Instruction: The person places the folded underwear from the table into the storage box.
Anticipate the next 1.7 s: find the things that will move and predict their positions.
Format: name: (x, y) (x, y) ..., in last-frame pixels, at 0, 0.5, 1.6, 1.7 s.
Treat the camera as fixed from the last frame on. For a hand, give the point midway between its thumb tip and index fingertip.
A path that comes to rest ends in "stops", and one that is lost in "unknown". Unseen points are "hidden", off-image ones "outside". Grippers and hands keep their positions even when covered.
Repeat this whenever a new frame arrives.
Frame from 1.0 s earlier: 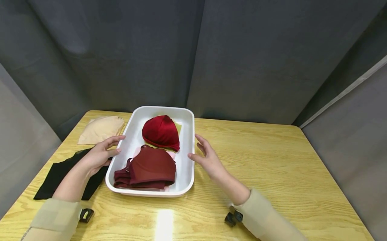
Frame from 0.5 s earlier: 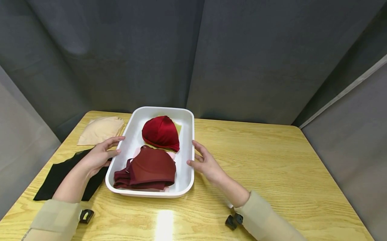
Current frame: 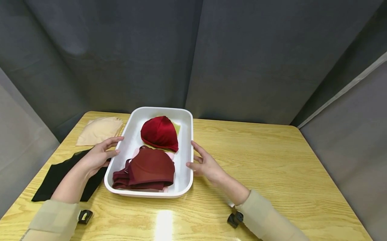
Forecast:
left hand: (130, 143) (130, 143) (97, 145) unknown

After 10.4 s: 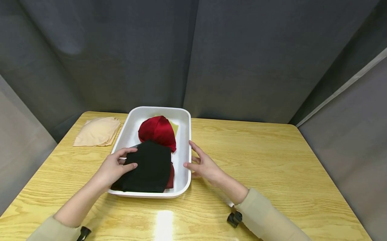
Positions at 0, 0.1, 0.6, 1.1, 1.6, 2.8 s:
left hand: (145, 156) (145, 156) (143, 154) (141, 149) (136, 139) unknown

